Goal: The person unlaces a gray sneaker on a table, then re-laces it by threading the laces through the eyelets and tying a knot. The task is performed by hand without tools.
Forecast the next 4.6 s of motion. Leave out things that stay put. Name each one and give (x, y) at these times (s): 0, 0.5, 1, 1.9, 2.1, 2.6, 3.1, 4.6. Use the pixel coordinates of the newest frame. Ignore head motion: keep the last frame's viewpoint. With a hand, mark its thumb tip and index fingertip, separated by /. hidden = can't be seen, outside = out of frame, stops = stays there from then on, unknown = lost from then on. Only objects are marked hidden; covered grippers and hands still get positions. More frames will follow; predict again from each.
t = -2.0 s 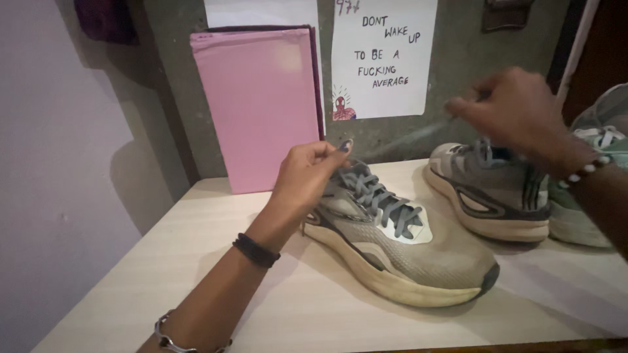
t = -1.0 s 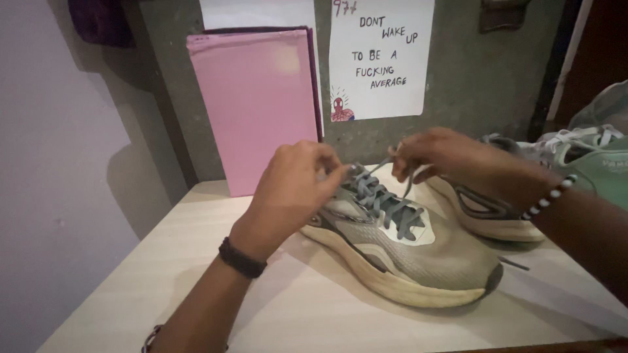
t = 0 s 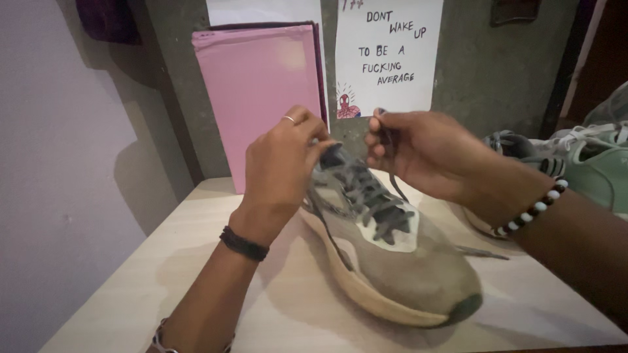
gray sneaker with beige toe: (385, 237) (361, 238) (358, 241) (357, 253) (351, 253) stops
left hand: (332, 145)/(322, 142) (336, 162)/(328, 159) (347, 175)/(350, 169) (329, 126)/(334, 170) (340, 134)/(337, 168) (351, 181)/(345, 185) (332, 183)/(348, 171) (344, 168)/(329, 165)
right hand: (384, 113)/(379, 124) (388, 119)/(383, 133) (393, 114)/(382, 132) (374, 138)/(369, 148) (376, 135)/(372, 144) (386, 125)/(377, 132) (380, 119)/(373, 125) (363, 156)/(357, 151)

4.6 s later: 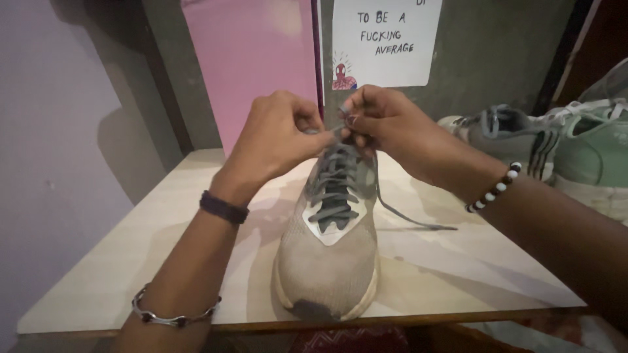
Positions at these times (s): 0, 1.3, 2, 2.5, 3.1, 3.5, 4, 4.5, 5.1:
left hand: (330, 134)/(315, 131) (335, 130)/(326, 124) (343, 125)/(336, 126) (337, 127)/(336, 137) (337, 129)/(333, 141) (339, 135)/(334, 154) (321, 121)/(309, 147) (322, 124)/(310, 144) (309, 102)/(324, 135)
right hand: (350, 122)/(344, 117) (348, 105)/(349, 104) (357, 118)/(348, 122) (345, 156)/(346, 125) (352, 154)/(356, 141) (366, 149)/(356, 151) (388, 135)/(378, 158) (388, 137)/(378, 152) (367, 156)/(376, 173)

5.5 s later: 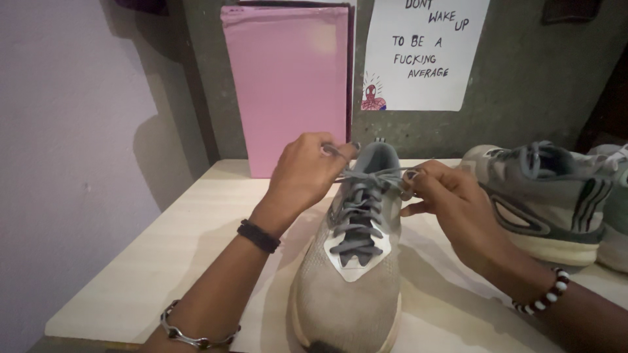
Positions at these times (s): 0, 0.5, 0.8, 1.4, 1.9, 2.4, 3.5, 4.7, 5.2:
left hand: (354, 146)/(339, 160) (358, 162)/(336, 175) (360, 160)/(340, 167) (352, 141)/(342, 167) (360, 141)/(355, 138) (381, 187)/(370, 183) (400, 252)/(370, 185) unknown
right hand: (414, 170)/(398, 191) (423, 164)/(406, 182) (405, 184)/(422, 186) (419, 192)/(438, 179) (430, 211)/(382, 152) (428, 234)/(387, 169) (382, 165)/(370, 174) unknown

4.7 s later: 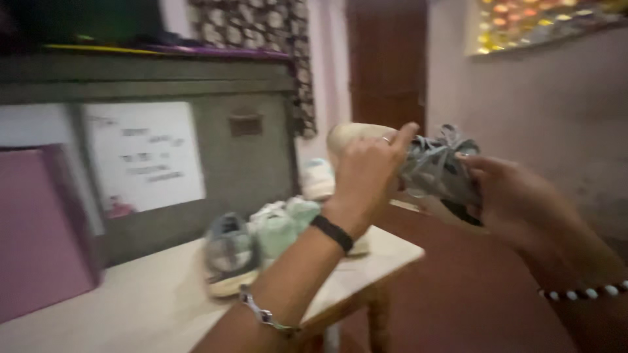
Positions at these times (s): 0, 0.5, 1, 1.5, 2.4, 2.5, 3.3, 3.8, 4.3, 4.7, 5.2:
gray sneaker with beige toe: (417, 169) (619, 271) outside outside outside outside outside hidden hidden hidden hidden
gray sneaker with cream sole: (231, 255) (231, 255) (231, 255) (231, 255) (231, 255) (231, 255) (231, 255) (231, 255) (348, 269) (323, 269) (291, 261)
left hand: (391, 162)/(412, 122) (546, 295)/(531, 250) outside outside outside outside outside (419, 260)/(446, 228) (316, 278)/(323, 249) (297, 276)/(289, 242) (290, 252)/(290, 236)
right hand: (463, 153)/(444, 166) (592, 253)/(575, 250) (621, 335)/(599, 329) outside outside outside outside/(604, 332) (437, 262)/(448, 229) (356, 271)/(367, 262) (377, 288)/(362, 271) (317, 232)/(326, 236)

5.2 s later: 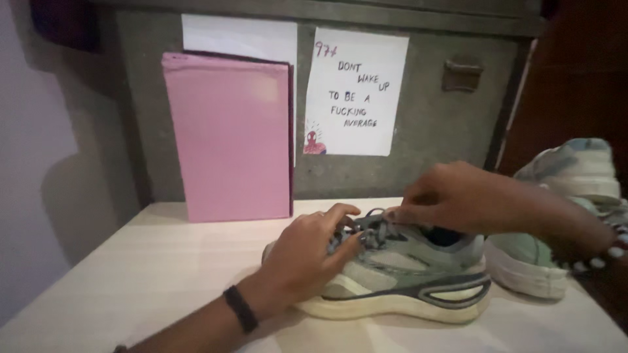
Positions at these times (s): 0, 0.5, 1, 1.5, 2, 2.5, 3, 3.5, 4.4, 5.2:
gray sneaker with cream sole: (383, 267) (348, 232) (316, 217) (317, 220) (314, 215) (315, 221) (317, 226) (315, 229) (319, 235) (317, 236)
left hand: (361, 240)/(355, 214) (324, 219)/(308, 216) (308, 207)/(296, 180) (308, 210)/(297, 180) (329, 232)/(320, 178) (301, 216)/(313, 194) (304, 210)/(305, 191) (314, 219)/(310, 193) (308, 222)/(307, 202) (316, 214)/(315, 199)
right hand: (399, 215)/(406, 218) (422, 89)/(410, 94) (380, 127)/(380, 147) (344, 137)/(340, 152) (375, 111)/(379, 114) (334, 173)/(335, 175) (315, 181)/(323, 197) (328, 177)/(328, 185) (319, 188)/(309, 188) (324, 183)/(316, 185)

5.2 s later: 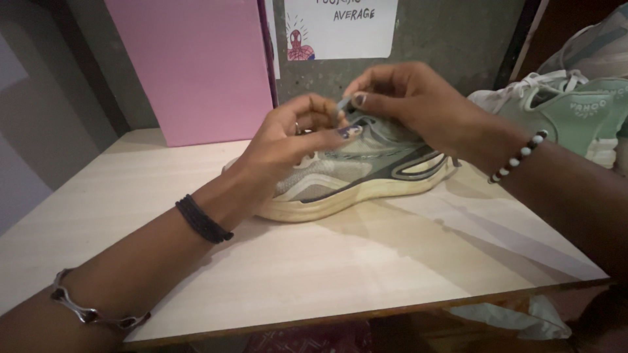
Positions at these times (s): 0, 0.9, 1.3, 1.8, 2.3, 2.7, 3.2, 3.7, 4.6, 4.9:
gray sneaker with cream sole: (343, 167) (330, 175) (329, 174) (326, 179) (324, 180) (323, 178) (320, 172) (324, 179) (343, 164) (344, 166)
left hand: (345, 139)/(345, 121) (335, 114)/(341, 130) (317, 84)/(323, 89) (334, 118)/(334, 131) (295, 58)/(295, 75) (277, 58)/(286, 78) (289, 57)/(298, 85) (324, 121)/(308, 126) (274, 51)/(292, 53) (308, 121)/(304, 107)
right hand: (359, 101)/(348, 105) (367, 119)/(357, 104) (358, 132)/(355, 109) (349, 137)/(352, 119) (333, 132)/(338, 113) (340, 120)/(353, 104) (384, 65)/(384, 93) (344, 71)/(336, 75) (372, 110)/(375, 106) (369, 112)/(370, 107)

